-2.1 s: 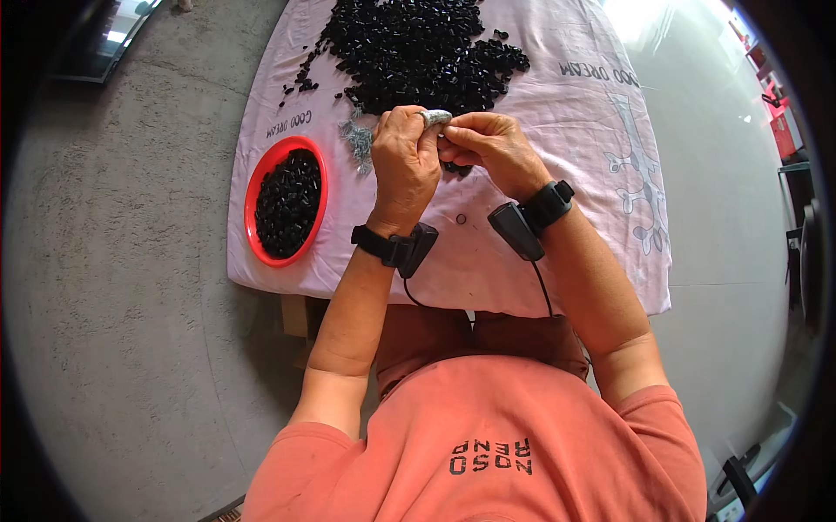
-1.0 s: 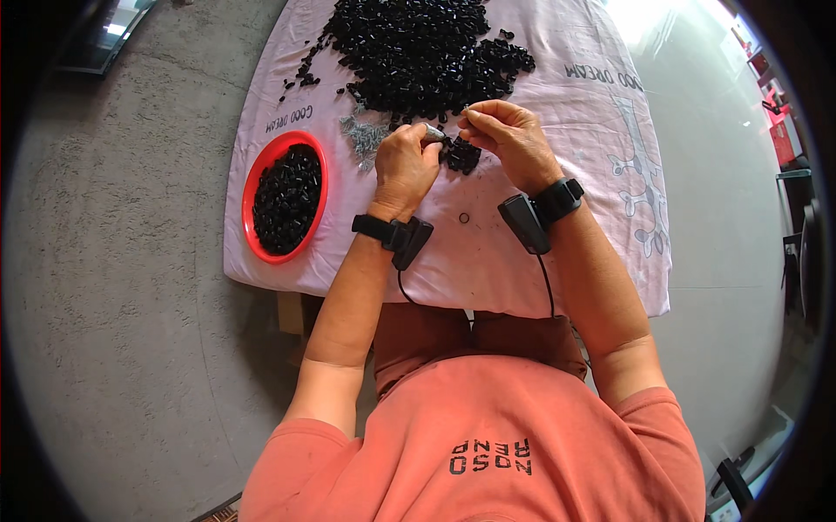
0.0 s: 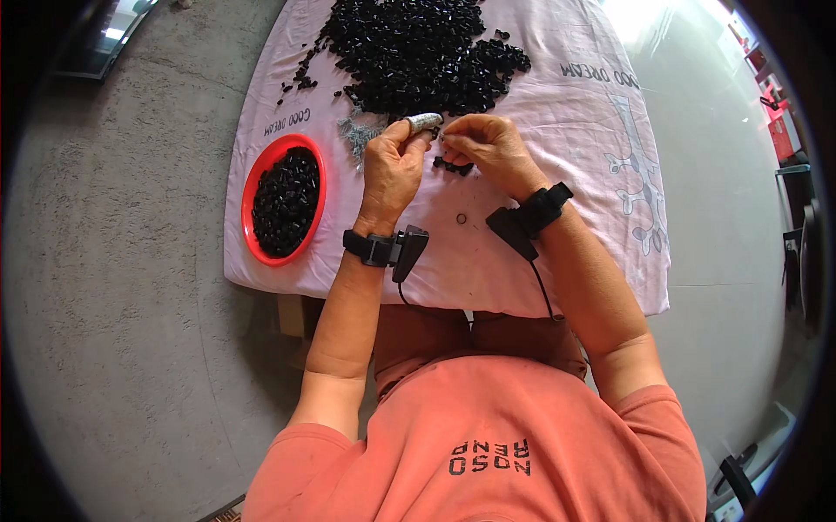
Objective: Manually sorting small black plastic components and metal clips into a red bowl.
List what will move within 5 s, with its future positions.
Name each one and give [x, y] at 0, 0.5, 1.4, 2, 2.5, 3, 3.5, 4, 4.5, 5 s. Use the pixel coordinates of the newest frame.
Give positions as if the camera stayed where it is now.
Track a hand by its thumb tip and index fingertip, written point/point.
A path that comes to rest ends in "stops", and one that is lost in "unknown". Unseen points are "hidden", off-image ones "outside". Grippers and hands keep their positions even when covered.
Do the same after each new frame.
small black plastic clip piece: [443, 134] [440, 135] [439, 133] [434, 129] [307, 154] hidden hidden hidden hidden hidden
small black plastic clip piece: [432, 132] [436, 134] [437, 133] [433, 129] [307, 154] hidden hidden hidden hidden hidden
left hand: [426, 134]/[430, 122] [432, 134]/[432, 127] [438, 145]/[437, 124] [430, 138]/[434, 119] [315, 155]/[310, 143] [408, 146]/[413, 139] [427, 153]/[428, 147] [406, 136]/[410, 126] [426, 125]/[433, 106] [433, 128]/[439, 121]
right hand: [447, 136]/[442, 137] [445, 139]/[440, 136] [448, 136]/[440, 114] [440, 141]/[431, 116] [480, 102]/[469, 97] [465, 141]/[456, 118] [469, 142]/[458, 118] [478, 112]/[467, 104] [492, 106]/[482, 94] [499, 102]/[486, 91]

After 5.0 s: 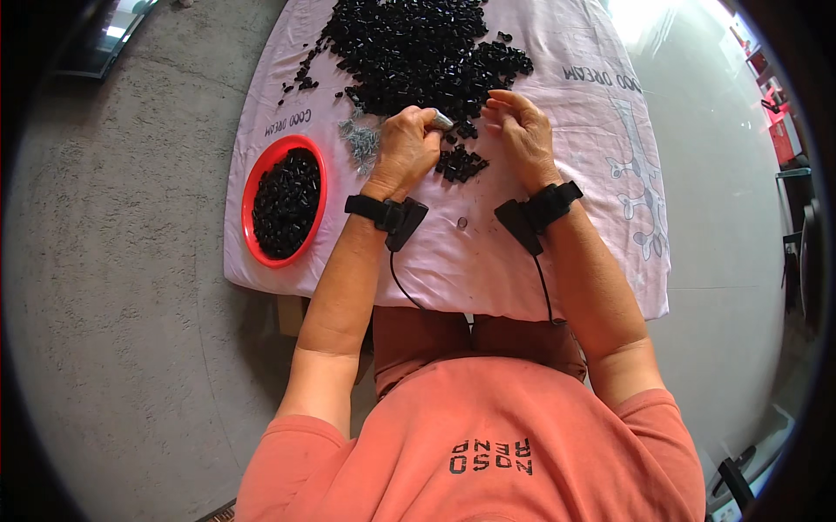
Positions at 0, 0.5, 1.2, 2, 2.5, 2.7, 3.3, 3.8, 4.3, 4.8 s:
left hand: [435, 131]/[442, 123] [444, 141]/[445, 131] [406, 150]/[407, 146] [400, 154]/[399, 147] [395, 150]/[396, 144] [397, 155]/[400, 145] [431, 158]/[432, 141] [408, 158]/[412, 148] [405, 162]/[404, 151] [413, 170]/[418, 158]
right hand: [502, 106]/[489, 94] [481, 112]/[472, 105] [452, 150]/[450, 147] [456, 141]/[451, 137] [454, 141]/[449, 137] [453, 142]/[447, 137] [441, 159]/[437, 159] [440, 171]/[440, 173] [438, 172]/[434, 166] [450, 144]/[442, 139]

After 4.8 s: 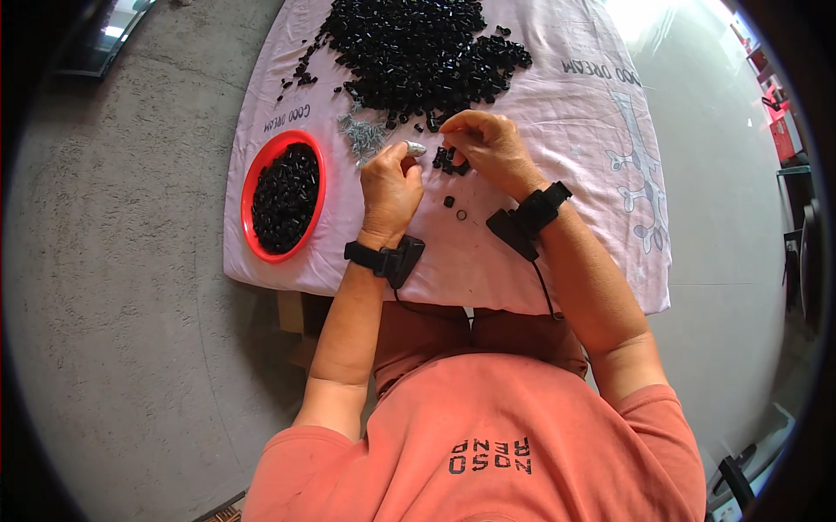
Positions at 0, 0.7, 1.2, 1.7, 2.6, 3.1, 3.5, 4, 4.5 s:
small black plastic clip piece: hidden hidden hidden [435, 166] [433, 146] stops
left hand: [412, 163]/[417, 151] [403, 167]/[406, 159] [412, 146]/[413, 137] [426, 169]/[429, 160] [428, 147]/[427, 136] [420, 141]/[418, 125] [420, 142]/[415, 120] [424, 140]/[423, 120] [423, 133]/[425, 113]

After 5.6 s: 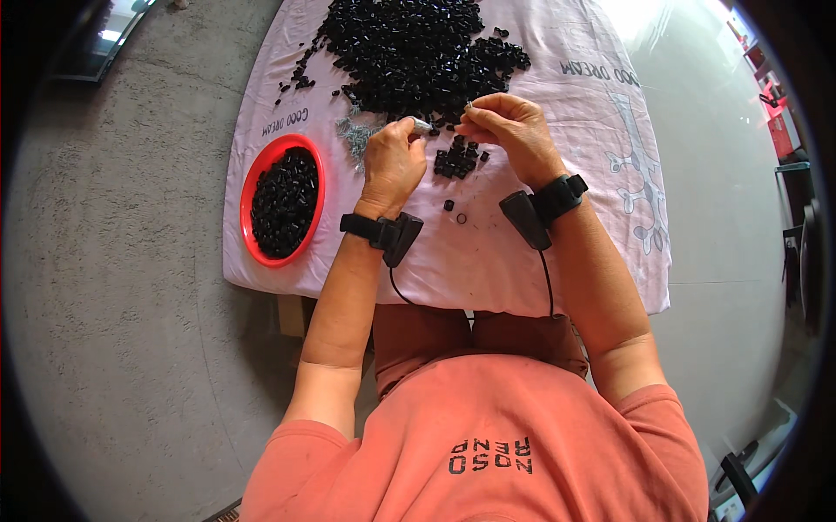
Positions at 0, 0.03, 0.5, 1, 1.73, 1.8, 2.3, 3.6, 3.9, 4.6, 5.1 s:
small black plastic clip piece: [466, 110] [467, 109] [469, 107] [462, 111] [453, 121] [452, 122] [442, 139] stops
left hand: [419, 139]/[421, 131] [418, 138]/[420, 130] [437, 127]/[434, 119] [420, 129]/[419, 123] [427, 131]/[425, 123] [425, 128]/[423, 121] [428, 126]/[424, 110] [432, 135]/[432, 121] [440, 147]/[439, 123] [443, 148]/[442, 120] [439, 148]/[435, 134]
right hand: [470, 109]/[465, 108] [472, 108]/[466, 107] [475, 105]/[469, 103] [466, 112]/[461, 111] [458, 119]/[454, 120] [456, 121]/[452, 122] [442, 138]/[439, 138] [441, 136]/[436, 123] [443, 137]/[438, 121] [445, 136]/[437, 120] [449, 127]/[437, 115]

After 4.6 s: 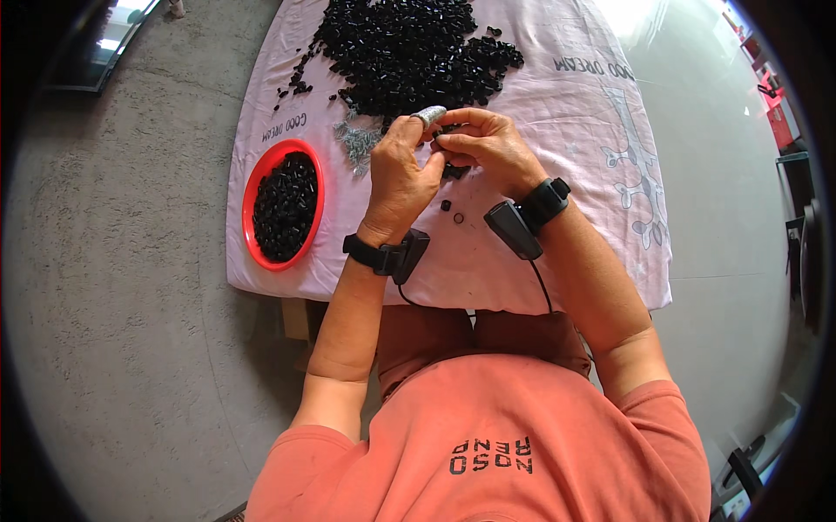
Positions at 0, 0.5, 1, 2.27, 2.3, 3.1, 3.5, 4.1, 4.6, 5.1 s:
small black plastic clip piece: hidden hidden hidden hidden hidden [423, 122] [443, 123] [449, 120] stops
left hand: [439, 149]/[438, 121] [436, 149]/[432, 136] [436, 144]/[431, 139] [346, 154]/[341, 144] [366, 150]/[364, 141] [419, 130]/[415, 123] [424, 123]/[426, 118] [415, 151]/[411, 146] [385, 152]/[386, 145] [386, 151]/[383, 145]
right hand: [442, 137]/[433, 121] [445, 128]/[433, 116] [443, 126]/[427, 119] [482, 95]/[470, 91] [483, 94]/[471, 90] [459, 112]/[453, 107] [451, 120]/[446, 121] [455, 119]/[441, 113] stops

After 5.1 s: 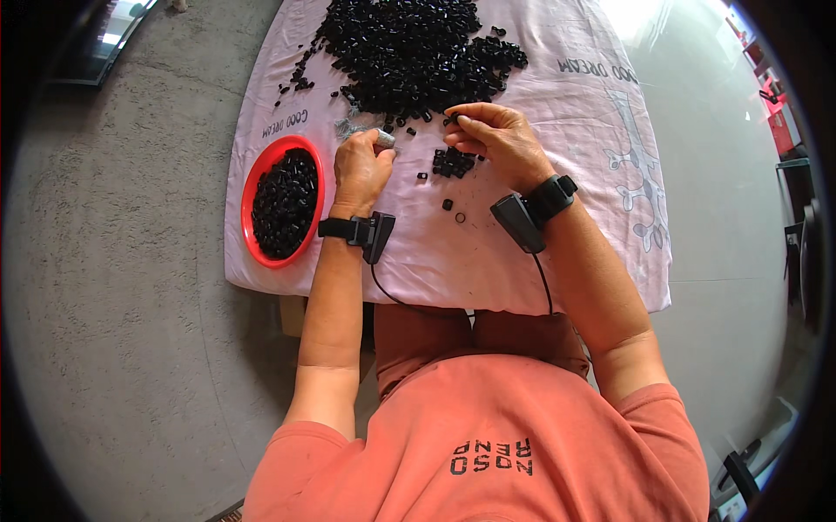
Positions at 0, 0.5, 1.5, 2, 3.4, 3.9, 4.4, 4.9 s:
small black plastic clip piece: [455, 119] [454, 120] [440, 127] [454, 117] [439, 135] stops
left hand: [387, 149]/[384, 143] [387, 147]/[386, 142] [434, 132]/[436, 130] [386, 144]/[388, 139] [400, 139]/[410, 132] [421, 127]/[426, 122] [424, 130]/[425, 125] [428, 131]/[426, 125]
right hand: [460, 116]/[446, 113] [458, 115]/[445, 116] [446, 127]/[439, 126] [458, 113]/[453, 112] [444, 134]/[434, 130] [440, 138]/[431, 134] stops

